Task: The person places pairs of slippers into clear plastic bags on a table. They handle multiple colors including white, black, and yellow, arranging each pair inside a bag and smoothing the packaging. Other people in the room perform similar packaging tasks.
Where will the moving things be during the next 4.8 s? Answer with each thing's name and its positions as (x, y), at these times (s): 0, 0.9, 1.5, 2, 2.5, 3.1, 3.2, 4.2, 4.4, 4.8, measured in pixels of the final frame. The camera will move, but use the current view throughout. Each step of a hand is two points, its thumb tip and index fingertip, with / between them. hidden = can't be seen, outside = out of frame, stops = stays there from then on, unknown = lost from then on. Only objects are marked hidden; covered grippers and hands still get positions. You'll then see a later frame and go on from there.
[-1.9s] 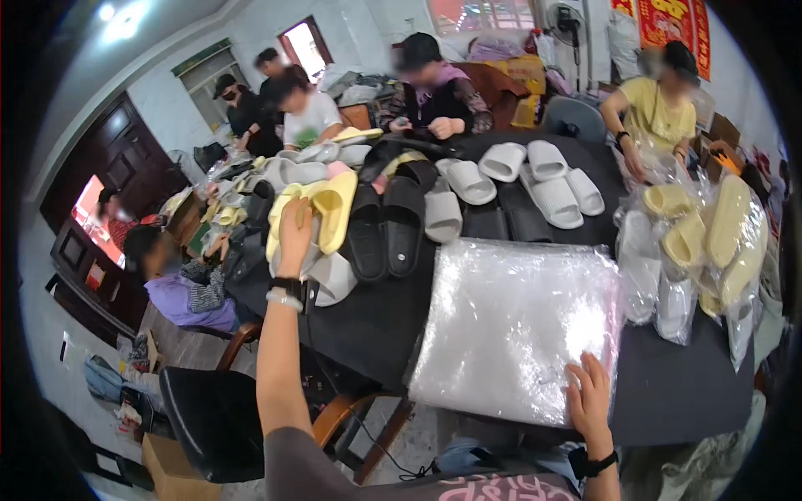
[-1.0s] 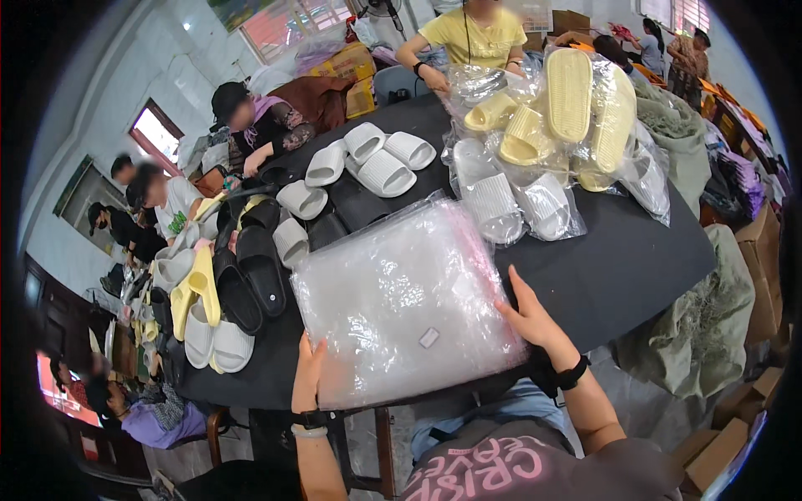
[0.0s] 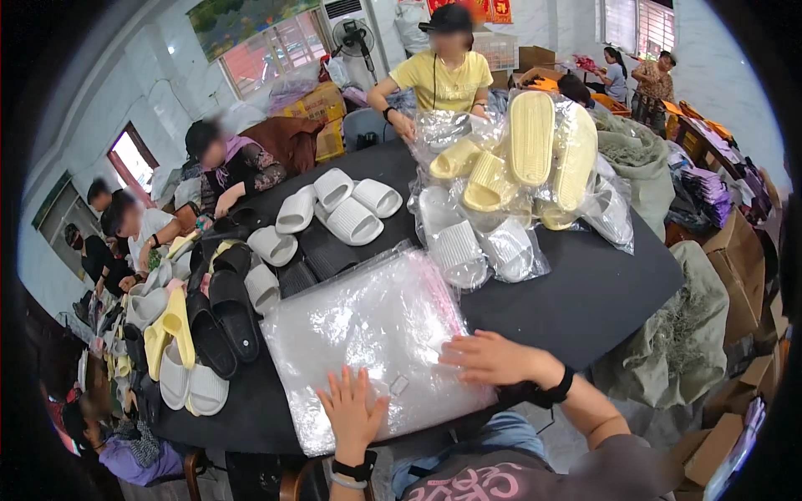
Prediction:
pair of light grey slippers: (479, 240) (510, 234) (400, 294) (342, 370) (361, 368) stops
clear plastic bag: (481, 243) (513, 232) (416, 283) (358, 361) (366, 360) stops
left hand: (384, 398)/(362, 371) (397, 392)/(370, 365) (396, 394)/(370, 367) (397, 398)/(385, 373) (371, 404)/(359, 383) (317, 411)/(303, 390) (298, 418)/(282, 400) (304, 416)/(291, 400) (293, 409)/(282, 392) (305, 405)/(293, 388)
right hand: (464, 372)/(446, 352) (544, 201)/(540, 190) (461, 249)/(458, 236) (421, 372)/(418, 340) (460, 386)/(456, 379) (467, 402)/(468, 394) (473, 397)/(474, 384) (453, 302)/(451, 300) (455, 275)/(447, 277) (426, 360)/(406, 346)

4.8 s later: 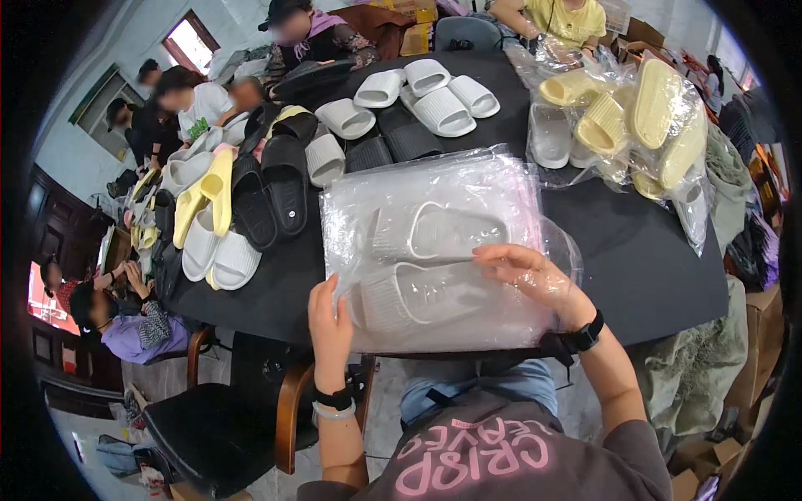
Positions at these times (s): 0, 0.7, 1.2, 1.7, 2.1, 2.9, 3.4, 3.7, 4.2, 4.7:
pair of light grey slippers: (432, 266) (439, 260) (553, 249) (440, 302) (468, 279) (471, 279) (470, 277) (469, 278) (471, 277) (426, 258)
clear plastic bag: (441, 261) (438, 258) (444, 260) (438, 255) (435, 251) (426, 258) (423, 255) (425, 256) (433, 253) (433, 253)
left hand: (343, 296)/(335, 275) (362, 288)/(355, 265) (390, 299)/(367, 264) (390, 310)/(372, 281) (391, 307)/(367, 273) (322, 203)/(321, 207) (313, 204)/(309, 203) (343, 247)/(335, 226) (393, 302)/(372, 268) (366, 296)/(354, 269)
right hand: (501, 276)/(482, 255) (442, 282)/(428, 273) (564, 260)/(556, 245) (509, 356)/(502, 331) (458, 296)/(450, 268) (464, 297)/(459, 273) (465, 297)/(459, 272) (467, 297)/(463, 272) (472, 296)/(468, 267) (451, 292)/(450, 255)

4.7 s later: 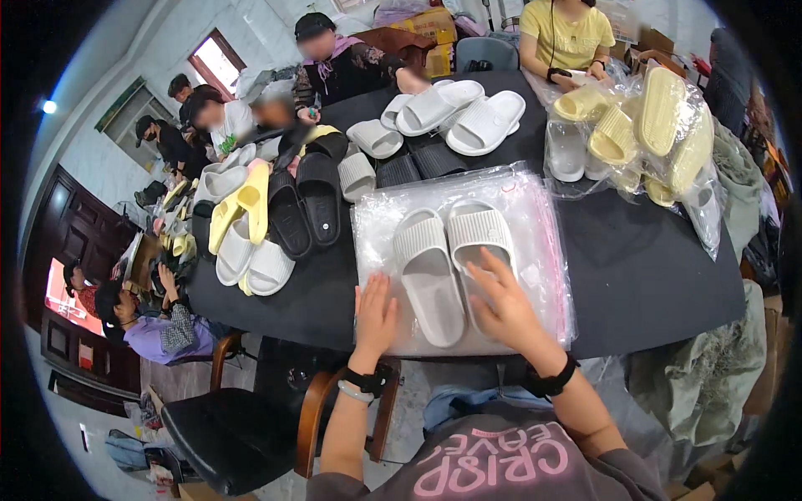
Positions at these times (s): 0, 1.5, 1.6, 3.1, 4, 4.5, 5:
pair of light grey slippers: (454, 266) (257, 256) (248, 250) hidden hidden hidden hidden
black slipper: (288, 214) (288, 214) (288, 214) (274, 227) (273, 237) (270, 243) (267, 239)
black slipper: (320, 199) (320, 199) (320, 199) (320, 199) (320, 199) (312, 204) (291, 234)
left hand: (396, 304)/(385, 278) (250, 276)/(253, 269) (238, 267)/(239, 260) (298, 252)/(294, 228) (279, 269)/(273, 247) (330, 246)/(315, 217) (295, 283)/(289, 251)
right hand: (476, 298)/(475, 263) (520, 312)/(518, 285) (518, 313)/(517, 285) (513, 317)/(513, 291) stops

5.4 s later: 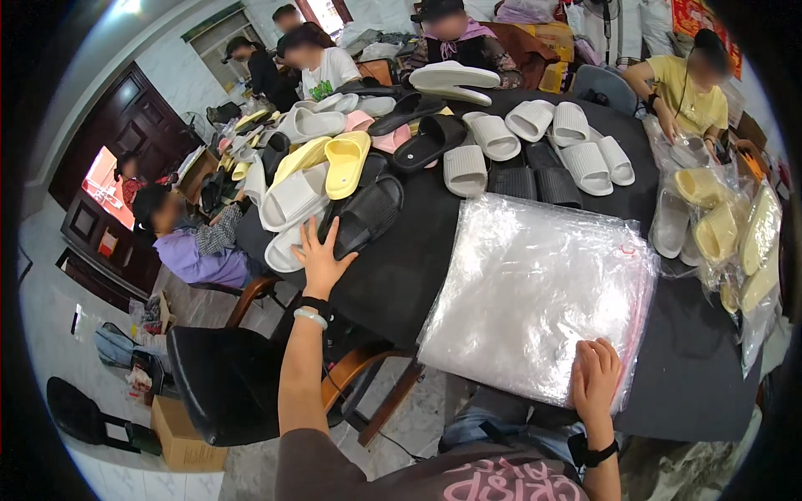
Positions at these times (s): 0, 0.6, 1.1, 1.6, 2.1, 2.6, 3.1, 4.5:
black slipper: (343, 207) (331, 197) (325, 191) (337, 180) hidden hidden hidden hidden
black slipper: (365, 217) (342, 203) (338, 202) (346, 202) (330, 217) stops
left hand: (353, 255)/(336, 219) (336, 240)/(318, 203) (323, 243)/(312, 206) (341, 231)/(321, 203) (457, 317)/(450, 282) (481, 257)/(486, 220) (476, 286)/(479, 246) (499, 354)/(500, 316)
right hand: (580, 368)/(584, 346) (585, 370)/(586, 348) (580, 371)/(583, 350) (573, 365)/(579, 345) (568, 376)/(578, 346) (579, 380)/(589, 346) (572, 377)/(582, 344) (744, 284)/(732, 276)

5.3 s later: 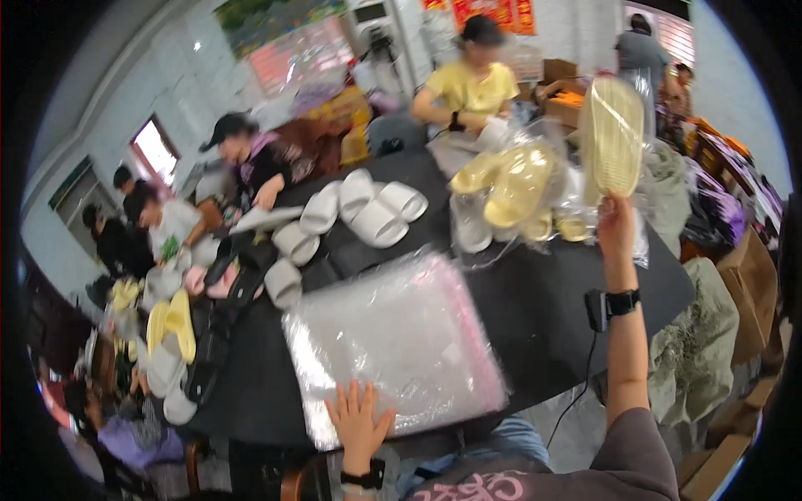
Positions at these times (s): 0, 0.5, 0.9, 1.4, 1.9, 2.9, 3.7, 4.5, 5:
pair of yellow slippers: (612, 138) (384, 331) (382, 356) (392, 358) (392, 358) (392, 358) (382, 362) (546, 281) (365, 385)
clear plastic bag: (612, 140) (369, 340) (369, 366) (365, 365) (398, 355) (368, 365) (349, 377) (362, 367) (385, 357)
left hand: (393, 411)/(370, 386) (397, 412)/(378, 393) (395, 415)/(379, 393) (302, 435)/(294, 428) (295, 420)/(287, 414) (339, 393)/(325, 372) (359, 395)/(344, 373) (363, 387)/(331, 370) (358, 395)/(332, 372)
right hand: (614, 193)/(614, 192) (486, 363)/(451, 361) (482, 362)/(456, 360) (474, 395)/(464, 356) (465, 403)/(454, 377) (475, 360)/(469, 315) (412, 375)/(400, 369) (573, 302)/(563, 285) (403, 401)/(392, 383)

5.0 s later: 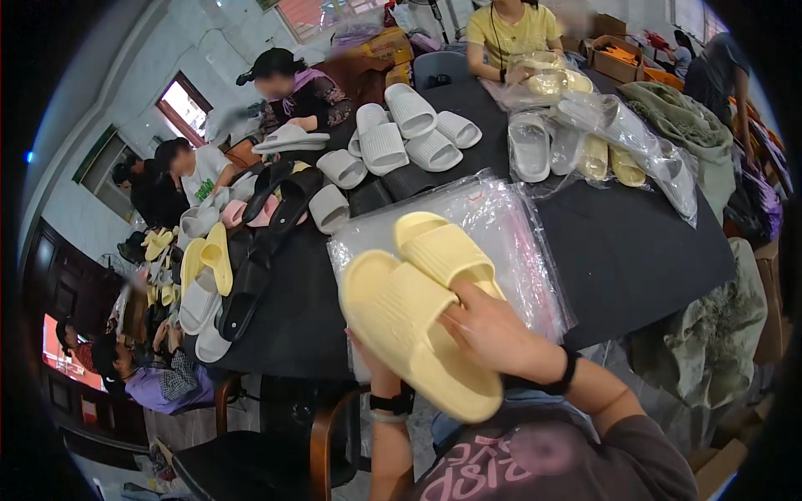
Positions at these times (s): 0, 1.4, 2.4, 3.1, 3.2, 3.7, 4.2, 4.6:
pair of yellow slippers: (424, 307) (287, 308) (273, 305) stops
bagged pair of light grey slippers: (608, 123) (608, 123) (608, 123) (608, 123) (608, 123) (601, 122) (613, 187) (603, 242)
left hand: (402, 327)/(377, 301) (286, 313)/(283, 308) (355, 330)/(339, 311) (445, 334)/(428, 301) stops
right hand: (458, 330)/(448, 309) (518, 322)/(509, 302) (530, 293)/(545, 255) (541, 273)/(544, 239) (575, 224)/(579, 192) (635, 161)/(636, 133) (599, 249)/(590, 211) (573, 274)/(576, 234)

